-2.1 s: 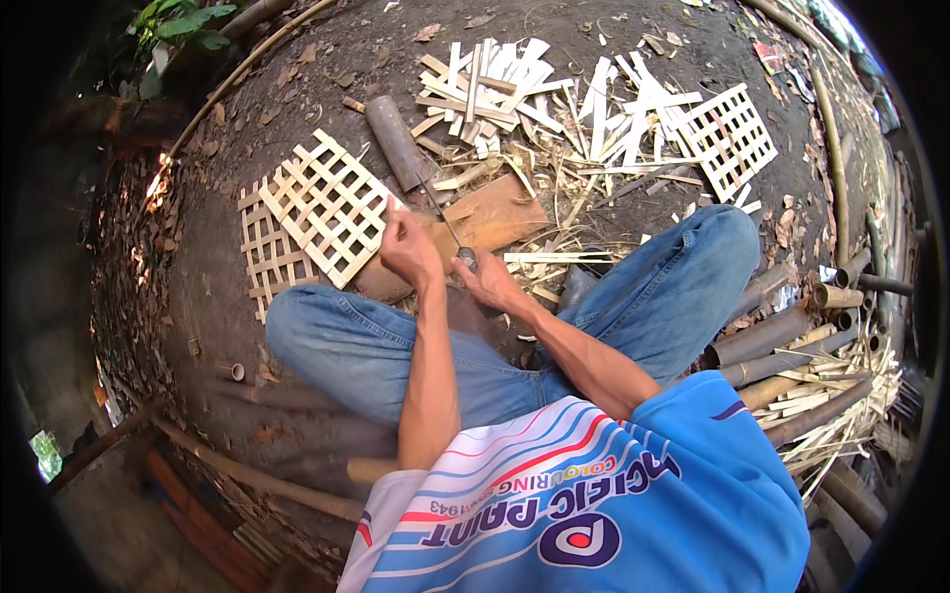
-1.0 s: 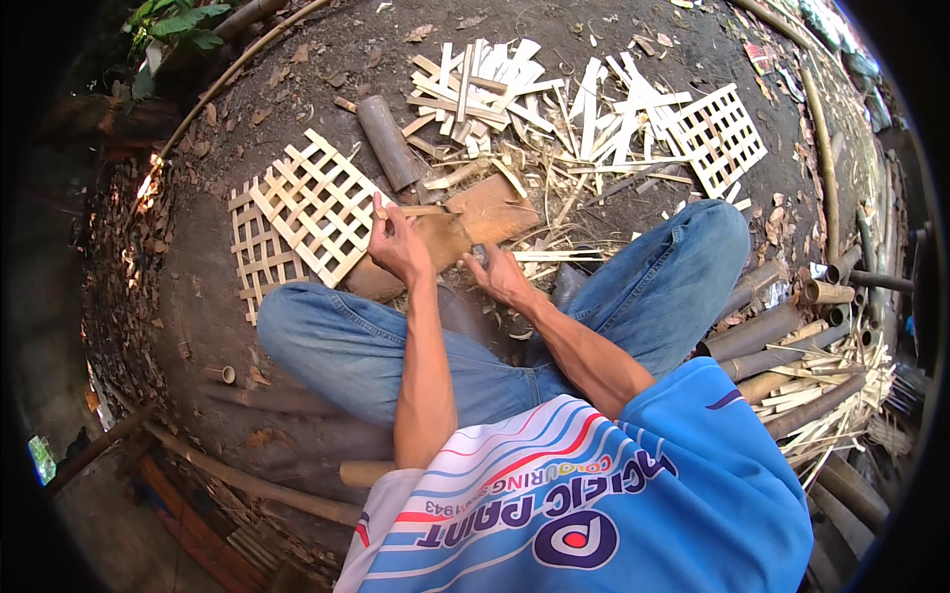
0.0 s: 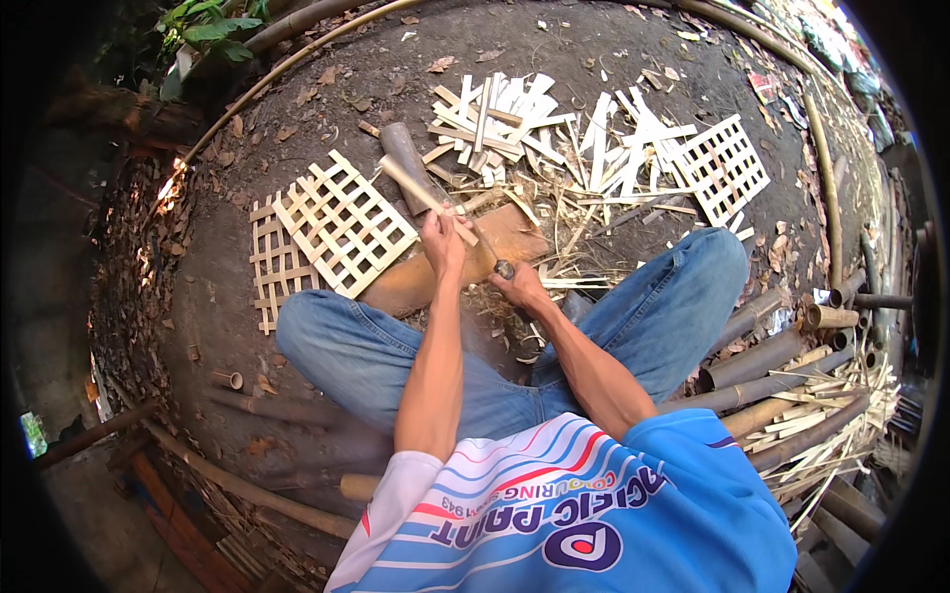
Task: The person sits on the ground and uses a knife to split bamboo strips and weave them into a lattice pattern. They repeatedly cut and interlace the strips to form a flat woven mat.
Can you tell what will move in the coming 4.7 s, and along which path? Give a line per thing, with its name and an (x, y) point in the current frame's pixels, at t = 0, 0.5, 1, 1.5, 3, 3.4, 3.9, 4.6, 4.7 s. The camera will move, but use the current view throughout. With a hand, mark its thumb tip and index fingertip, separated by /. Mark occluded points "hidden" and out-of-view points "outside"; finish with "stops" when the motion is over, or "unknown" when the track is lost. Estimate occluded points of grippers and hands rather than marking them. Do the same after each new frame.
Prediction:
large knife with black handle: (487, 245) (456, 229) (463, 244) (480, 219) (494, 229) (487, 223) (483, 249) (474, 257) (457, 259)
thin bamboo strip with one dark side: (427, 200) (464, 197) (456, 235) (459, 276) (417, 251) (424, 235) (424, 222) stops
left hand: (447, 209)/(452, 204) (458, 237)/(470, 240) (449, 287)/(461, 281) (442, 281)/(458, 270) (440, 267)/(436, 259) (378, 198)/(380, 194) (399, 217)/(382, 208) (406, 213)/(403, 209) (406, 211)/(403, 208)
right hand: (490, 274)/(500, 275) (494, 259)/(508, 249) (497, 262)/(504, 256) (474, 273)/(481, 275) (478, 265)/(482, 269) (478, 267)/(480, 271) (475, 279)/(494, 274) (469, 273)/(477, 289) (457, 278)/(468, 289)

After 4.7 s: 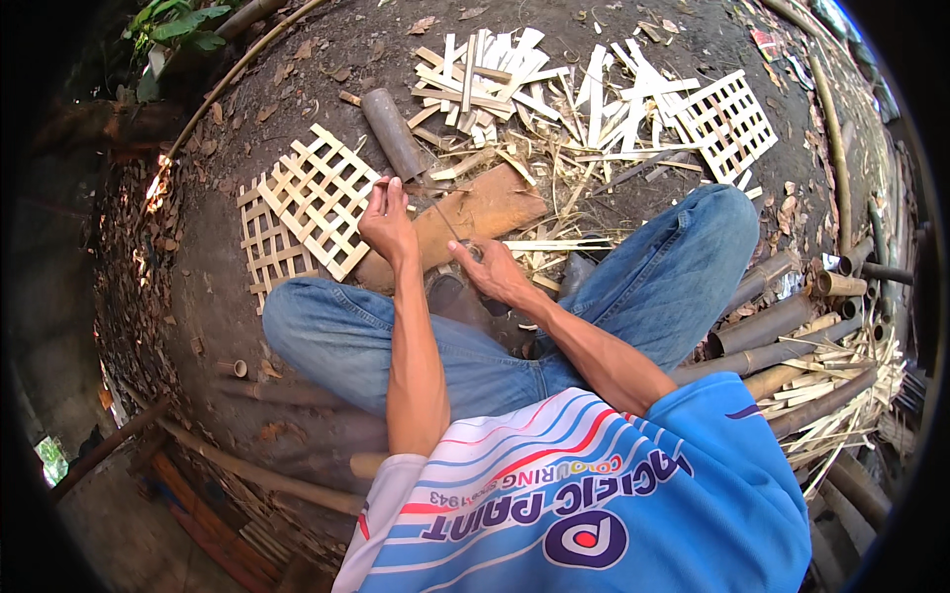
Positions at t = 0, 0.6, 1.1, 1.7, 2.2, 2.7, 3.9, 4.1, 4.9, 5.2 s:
large knife with black handle: (451, 227) (453, 226) (474, 224) (486, 221) (455, 224) (463, 222) (486, 223) (497, 215) (444, 207) (518, 177)
thin bamboo strip with one dark side: (417, 188) (416, 188) (416, 191) (417, 191) (427, 188) (427, 186) (428, 171) (435, 189) (423, 198) (415, 211)
left hand: (394, 182)/(392, 178) (390, 182)/(390, 180) (388, 183)/(390, 184) (388, 187)/(382, 179) (397, 183)/(400, 177) (396, 183)/(399, 176) (434, 175)/(441, 174) (430, 165)/(437, 164) (424, 220)/(434, 203) (424, 236)/(424, 223)
right hand: (452, 247)/(465, 257) (456, 248)/(474, 262) (472, 238)/(485, 252) (488, 236)/(504, 242) (458, 244)/(473, 257) (465, 244)/(484, 253) (490, 241)/(514, 249) (492, 237)/(512, 242) (485, 233)/(495, 229) (510, 201)/(519, 194)

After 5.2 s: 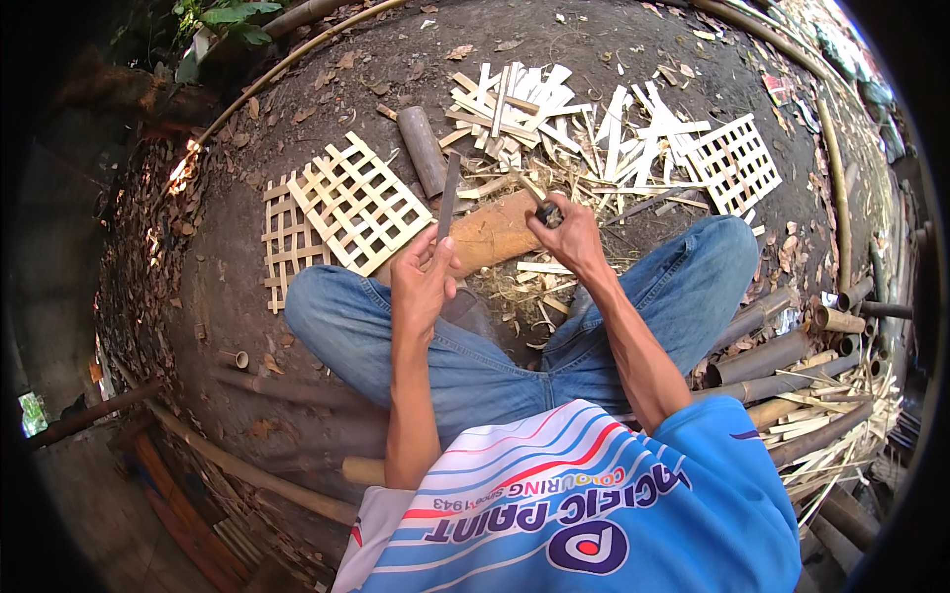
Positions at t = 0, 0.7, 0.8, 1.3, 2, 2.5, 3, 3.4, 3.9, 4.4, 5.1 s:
large knife with black handle: (539, 199) (520, 175) (506, 205) (503, 216) (476, 245) (477, 245) (476, 246) (490, 247) (483, 247) (486, 245) (509, 211)
thin bamboo strip with one dark side: (445, 216) (438, 239) (445, 251) (428, 229) (438, 206) (439, 208) (437, 205) (439, 204) (437, 206) (439, 204) (443, 160)
left hand: (452, 239)/(451, 229) (441, 236)/(450, 232) (437, 232)/(444, 228) (391, 205)/(402, 200) (416, 196)/(409, 190) (412, 197)/(409, 189) (411, 198)/(410, 192) (410, 194)/(411, 187) (407, 196)/(409, 190) (411, 194)/(412, 189) (448, 178)/(459, 180)
right hand: (530, 220)/(539, 215) (520, 218)/(528, 225) (500, 250)/(505, 258) (491, 269)/(495, 266) (474, 268)/(493, 275) (472, 272)/(486, 278) (476, 274)/(490, 273) (486, 269)/(503, 279) (485, 270)/(503, 285) (495, 269)/(514, 290) (500, 239)/(507, 233)

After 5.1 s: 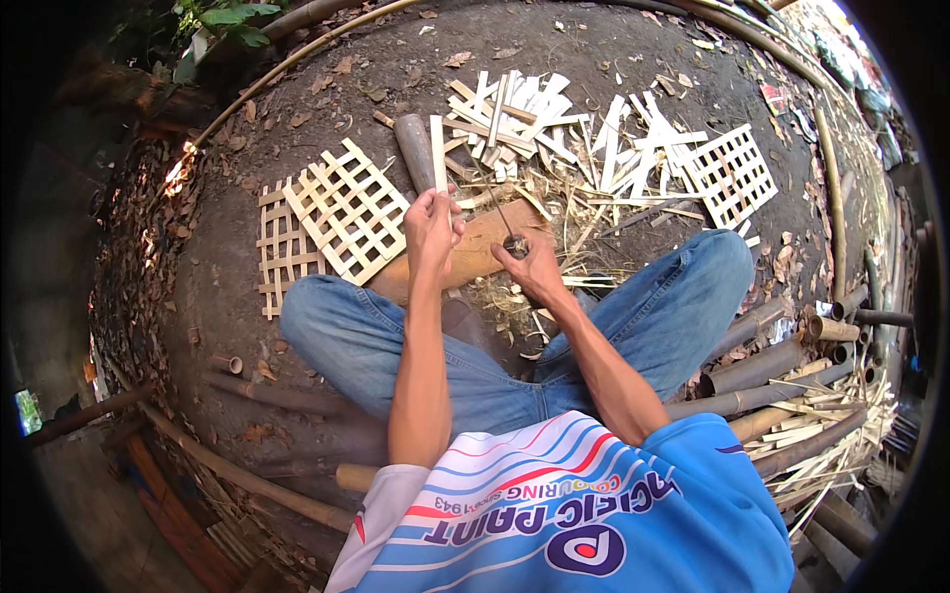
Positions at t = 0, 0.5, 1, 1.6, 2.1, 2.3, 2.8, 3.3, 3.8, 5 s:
large knife with black handle: (505, 222) (522, 218) (472, 235) (472, 235) (472, 235) (472, 235) (472, 235) (472, 235) (472, 235) (490, 252)
thin bamboo strip with one dark side: (439, 170) (446, 243) (428, 230) (456, 235) (456, 237) (454, 237) (445, 240) (433, 247) (430, 219) (394, 223)
left hand: (444, 189)/(455, 192) (442, 262)/(460, 251) (436, 245)/(435, 225) (462, 252)/(460, 236) (463, 253)/(460, 237) (461, 252)/(459, 237) (445, 253)/(459, 245) (429, 244)/(449, 230) (447, 244)/(462, 251) (361, 218)/(354, 210)
right hand: (495, 250)/(503, 244) (529, 243)/(543, 247) (471, 261)/(469, 261) (472, 261)/(476, 271) (481, 248)/(481, 257) (474, 267)/(476, 274) (515, 216)/(512, 224) (477, 262)/(472, 276) (475, 269)/(476, 274) (507, 283)/(511, 250)

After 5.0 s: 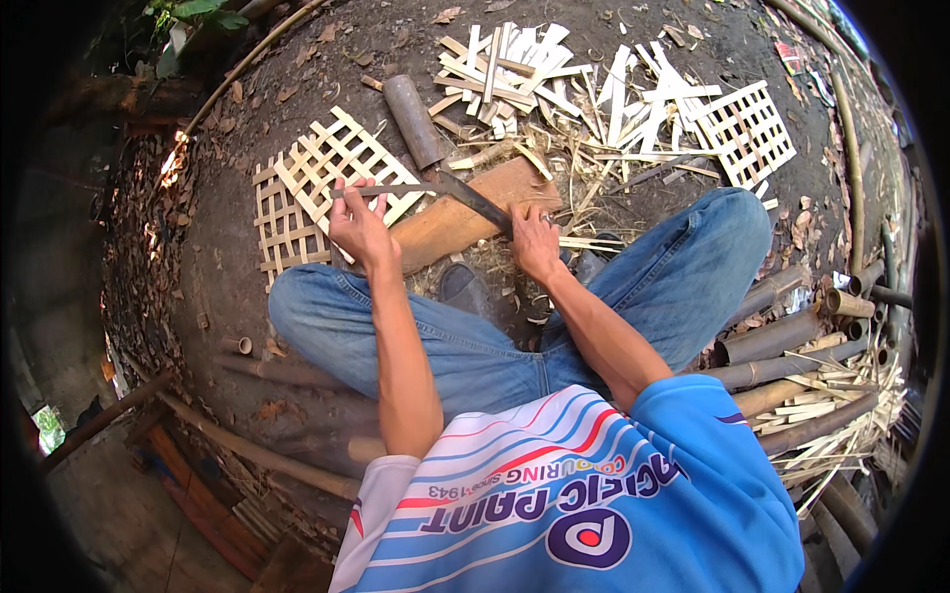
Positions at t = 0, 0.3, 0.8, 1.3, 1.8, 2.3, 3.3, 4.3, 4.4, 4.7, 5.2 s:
large knife with black handle: (493, 212) (499, 201) (493, 203) (453, 225) (456, 222) (464, 219) (482, 218) (484, 223) (484, 220) (479, 211) (480, 211)
thin bamboo strip with one dark side: (386, 190) (387, 193) (413, 192) (438, 203) stops
left hand: (349, 189)/(344, 180) (357, 195)/(352, 184) (410, 190)/(408, 190) (416, 200)/(413, 204) (413, 200)/(409, 204) (411, 199)/(407, 203) stops
right hand: (511, 244)/(515, 209) (513, 228)/(529, 213) (489, 228)/(503, 229) (447, 247)/(457, 250) (450, 245)/(459, 243) (459, 242)/(466, 242) (473, 236)/(482, 239) (473, 244)/(482, 244) (473, 244)/(482, 244) (476, 239)/(483, 242) (477, 238)/(483, 236)

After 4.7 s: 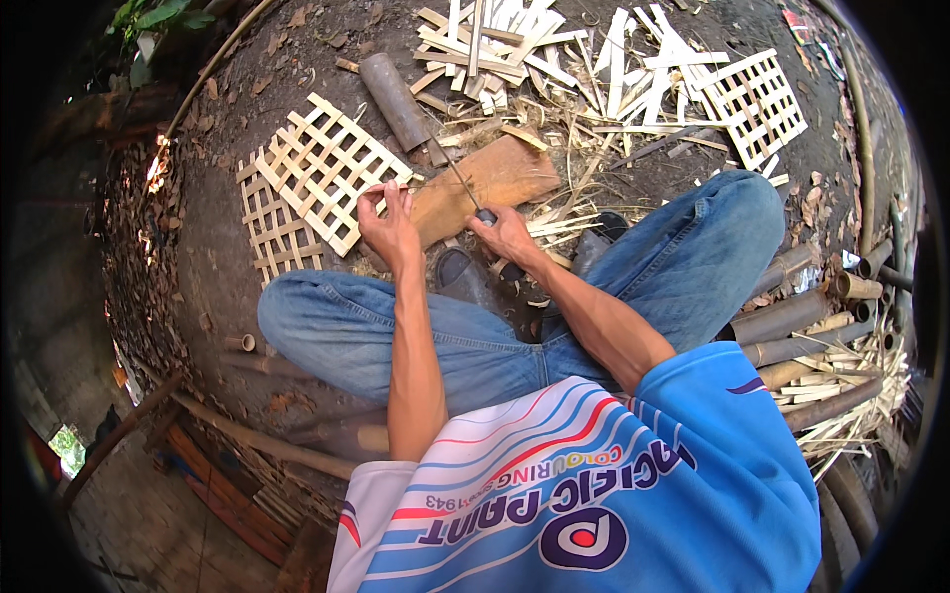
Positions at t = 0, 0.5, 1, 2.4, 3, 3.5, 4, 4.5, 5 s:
large knife with black handle: (471, 194) (472, 194) (480, 196) (475, 222) stops
thin bamboo strip with one dark side: (423, 187) (423, 185) (423, 186) (481, 164) (489, 162) (478, 166) (475, 186) (469, 183) (503, 157)
left hand: (391, 182)/(389, 188) (390, 183)/(387, 188) (390, 182)/(388, 187) (457, 180)/(471, 202) (490, 196)/(478, 225) (436, 165)/(449, 189) (351, 180)/(372, 186) (432, 161)/(441, 163) (374, 164)/(372, 158)
right hand: (470, 222)/(477, 223) (470, 220)/(478, 217) (477, 221)/(484, 219) (488, 168)/(473, 170) (495, 162)/(480, 160) (483, 169)/(467, 170) (481, 180)/(470, 181) (475, 183)/(467, 188) (506, 161)/(501, 166)

